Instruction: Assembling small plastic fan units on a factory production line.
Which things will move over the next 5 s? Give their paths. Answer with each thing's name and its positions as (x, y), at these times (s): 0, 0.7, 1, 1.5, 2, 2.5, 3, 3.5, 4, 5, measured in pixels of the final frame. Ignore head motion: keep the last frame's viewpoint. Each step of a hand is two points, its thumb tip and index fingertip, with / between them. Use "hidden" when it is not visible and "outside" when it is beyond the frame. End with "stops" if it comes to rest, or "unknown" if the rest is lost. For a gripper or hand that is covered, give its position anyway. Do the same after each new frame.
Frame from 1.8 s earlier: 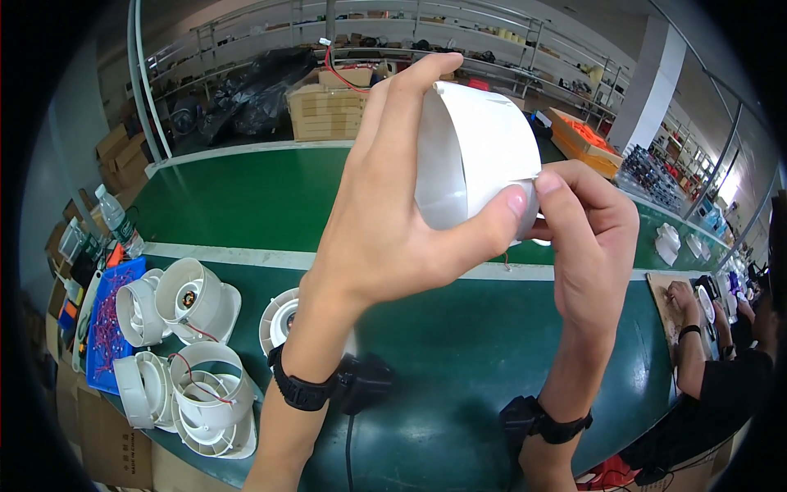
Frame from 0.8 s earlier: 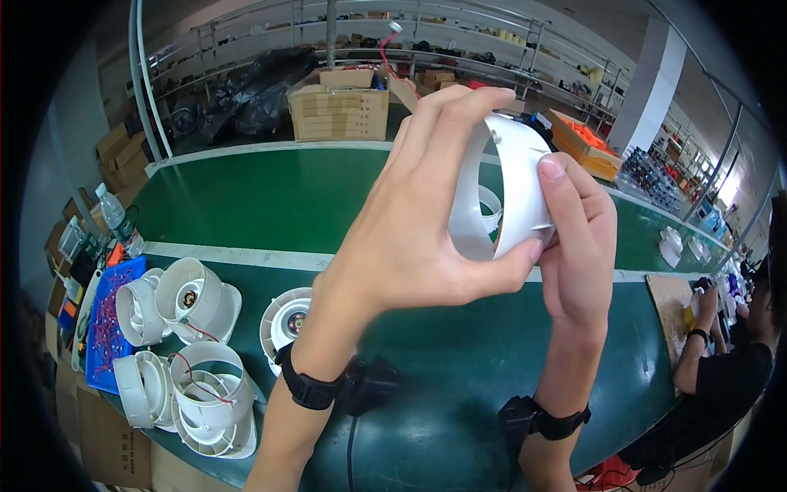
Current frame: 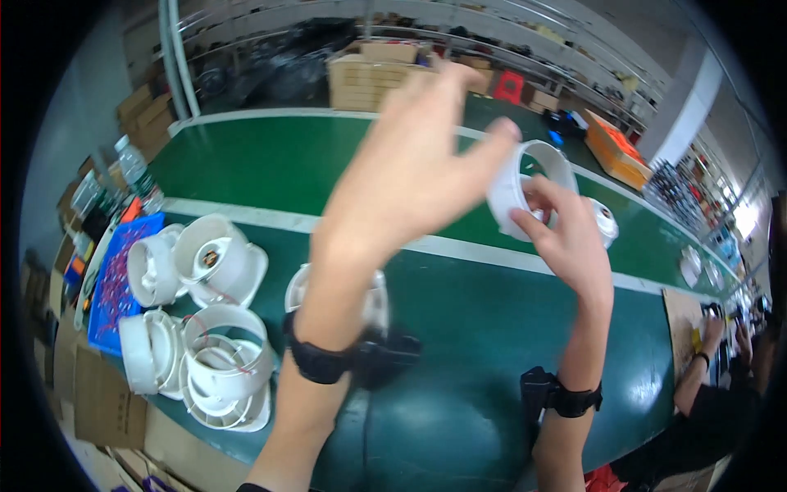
white plastic ring with red wire: (531, 191) (276, 167) stops
white fan base with motor: (334, 305) (334, 305) (335, 317) (414, 165) (414, 156) (418, 163) stops
white plastic ring with red wire: (228, 351) (228, 351) (228, 351) (228, 351) (228, 351) (228, 351) (228, 351) (207, 339) (247, 345) (389, 370)
white fan base with motor: (228, 394) (228, 394) (228, 394) (228, 394) (228, 394) (228, 394) (228, 394) (231, 386) (277, 385) (374, 390)
left hand: (509, 137)/(470, 88) (645, 288)/(636, 225) (641, 320)/(637, 238) (590, 325)/(589, 256) (504, 335)/(503, 292) (633, 470)/(650, 451) (441, 457)/(462, 449) (201, 387)/(171, 330) (263, 408)/(229, 369) (374, 439)/(349, 405)
right hand: (518, 215)/(522, 201) (333, 206)/(317, 176) (360, 364)/(317, 282) (386, 174)/(408, 131) (389, 157)/(385, 138) (416, 322)/(435, 327) (424, 346)/(430, 348) (409, 338)/(421, 344) (394, 330)/(408, 336) (425, 321)/(428, 335)

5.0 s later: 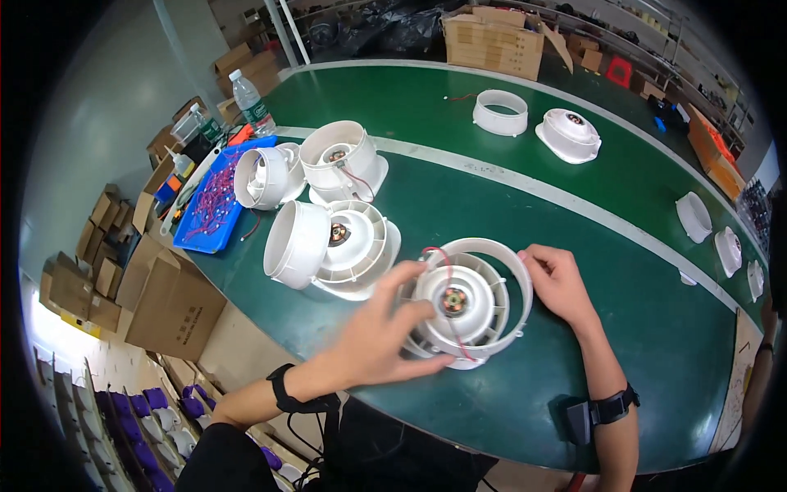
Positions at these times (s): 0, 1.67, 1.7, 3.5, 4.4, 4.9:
white plastic ring with red wire: (475, 296) (572, 219) (568, 214) (647, 175) (641, 134) (640, 132)
white fan base with motor: (457, 307) (508, 323) stops
left hand: (444, 358)/(432, 311) (571, 190)/(544, 167) (572, 189)/(543, 166) (623, 216)/(684, 106) (646, 179)/(634, 37) (640, 181)/(635, 37)
right hand: (518, 256)/(517, 272) (646, 143)/(642, 145) (651, 146)/(649, 136) (682, 161)/(662, 130) (674, 155)/(658, 162) (679, 169)/(653, 138)

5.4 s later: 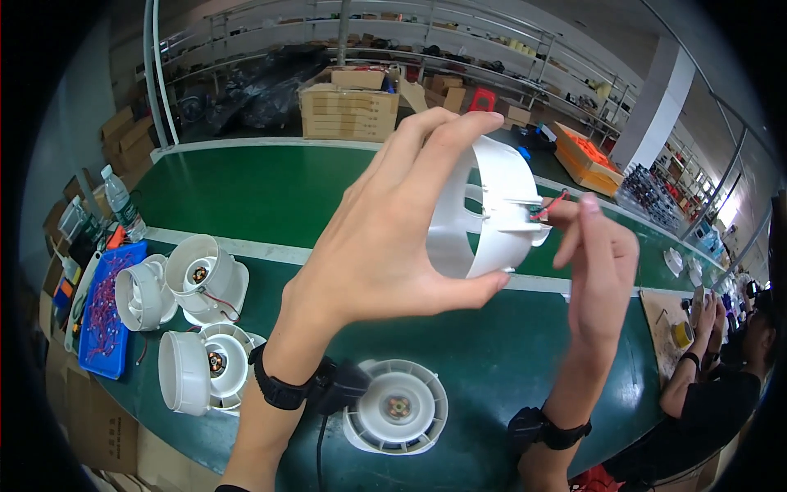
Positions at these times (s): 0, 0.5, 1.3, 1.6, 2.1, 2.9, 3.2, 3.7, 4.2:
white plastic ring with red wire: (487, 209) (518, 224) (505, 201) (483, 214) (492, 232) (459, 251) (406, 255) (346, 238) (283, 221)
white fan base with motor: (396, 407) (396, 407) (396, 407) (396, 407) (396, 407) (396, 407) (396, 407) (396, 407) (427, 411)
left hand: (488, 277)/(490, 124) (483, 281)/(553, 173) (492, 280)/(481, 108) (503, 231)/(470, 122) (467, 213)/(480, 139) (417, 168)/(413, 148) (394, 162)/(388, 143) (354, 138)/(354, 121) (409, 185)/(396, 184)
right hand: (591, 200)/(551, 245) (549, 234)/(522, 216) (502, 301)/(502, 280) (493, 307)/(493, 286) (503, 313)/(496, 289) (491, 311)/(482, 293) (412, 253)/(415, 248) (403, 362)/(391, 297) (416, 434)/(399, 370)

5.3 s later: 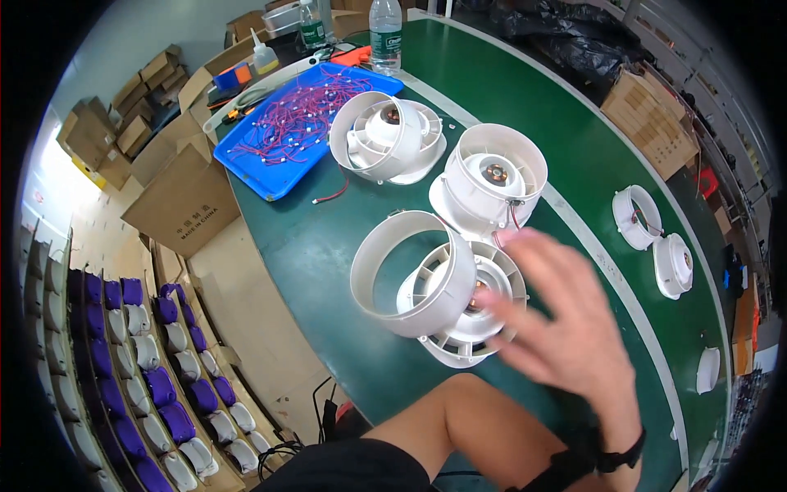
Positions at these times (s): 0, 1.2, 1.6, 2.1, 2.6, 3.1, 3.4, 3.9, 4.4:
white plastic ring with red wire: (412, 273) (751, 316) (725, 349) (698, 364) (740, 328) (750, 328) (760, 307) (758, 296) (749, 310)
right hand: (503, 328)/(478, 282) (706, 372)/(704, 361) (695, 416)/(695, 392) (750, 330)/(719, 330) (729, 372)/(742, 325) (743, 360)/(750, 319) (759, 343)/(760, 312) (727, 348)/(733, 323) (737, 343)/(736, 335)

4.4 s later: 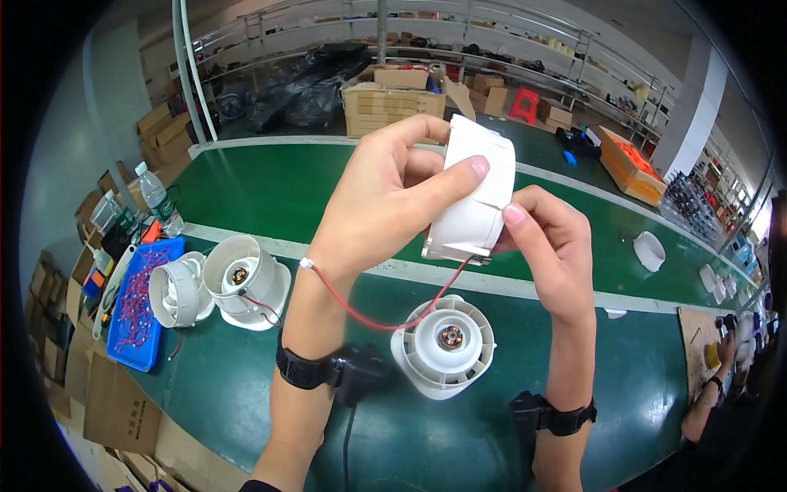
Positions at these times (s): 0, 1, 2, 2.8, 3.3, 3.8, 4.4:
white plastic ring with red wire: (470, 189) (498, 160) (460, 173) (476, 179) (494, 193) (414, 399) (414, 399)
left hand: (483, 163)/(469, 145) (486, 174)/(470, 176) (480, 156)/(443, 133) (465, 205)/(460, 189) (439, 226)/(449, 216) (339, 96)/(355, 89) (208, 94)/(186, 117)
right hand: (494, 226)/(491, 221) (515, 200)/(504, 180) (475, 225)/(468, 207) (519, 172)/(496, 174) (498, 202)/(495, 166) (371, 366)/(402, 354) (326, 397)/(371, 389)

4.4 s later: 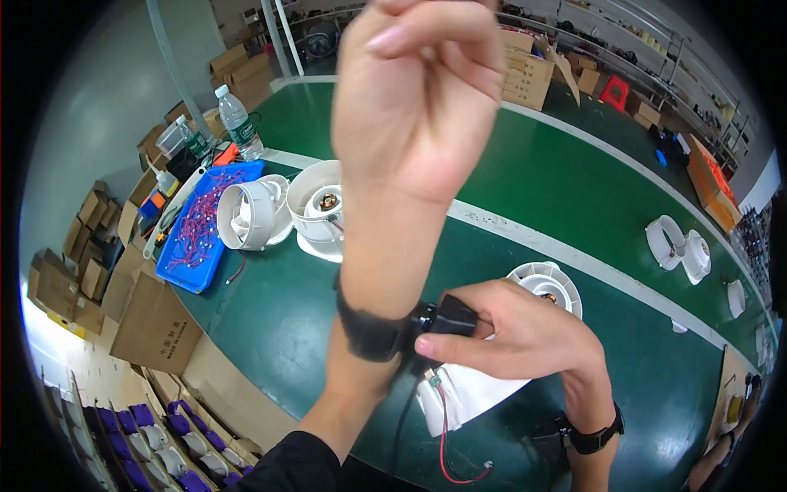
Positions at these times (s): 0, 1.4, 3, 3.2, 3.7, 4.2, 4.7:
white plastic ring with red wire: (470, 387) (636, 196) (577, 199) (570, 199) (570, 207) stops
white fan base with motor: (544, 295) (544, 295) (544, 295) (544, 295) (531, 325) (648, 244) (653, 246)
left hand: outside (618, 132)/(618, 121) (571, 127)/(565, 124) (574, 137)/(568, 133) (582, 129)/(580, 124) (611, 121)/(607, 117) (640, 178)/(646, 179)
right hand: (422, 345)/(463, 344) (694, 163)/(667, 196) (580, 230)/(581, 214) (569, 226)/(581, 178) (537, 361)/(537, 279) (641, 234)/(662, 193) (339, 247)/(334, 223)

